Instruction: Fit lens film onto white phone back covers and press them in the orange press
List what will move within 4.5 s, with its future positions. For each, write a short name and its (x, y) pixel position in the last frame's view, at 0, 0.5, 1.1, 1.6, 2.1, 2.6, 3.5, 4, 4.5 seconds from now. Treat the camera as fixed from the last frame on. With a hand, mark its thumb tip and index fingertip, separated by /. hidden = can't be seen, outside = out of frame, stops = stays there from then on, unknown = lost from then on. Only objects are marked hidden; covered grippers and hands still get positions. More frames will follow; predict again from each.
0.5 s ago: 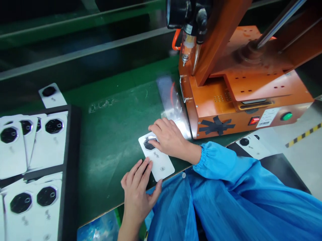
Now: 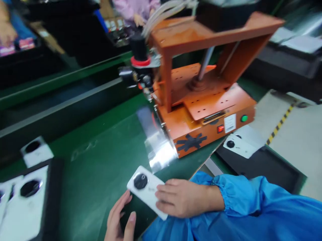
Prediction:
white phone back cover: (148, 192) (251, 146) (225, 110) (207, 108) (207, 108) (213, 114) stops
white phone back cover: (213, 116) (213, 116) (201, 130) (208, 182) (211, 176) (210, 157) (245, 157) (237, 145) (236, 147)
left hand: (133, 210)/(130, 194) (213, 123)/(200, 117) (207, 141)/(202, 141) (194, 188)/(198, 194) (194, 183)/(199, 183) (195, 164)/(195, 166) (217, 193)/(220, 181) (174, 187)/(178, 180) (151, 198)/(148, 183)
right hand: (165, 211)/(159, 205) (292, 176)/(275, 165) (234, 120)/(223, 112) (211, 115)/(204, 111) (204, 123)/(203, 112) (255, 131)/(249, 120) (243, 158)/(237, 157) (240, 148)/(241, 144) (207, 177)/(202, 175)

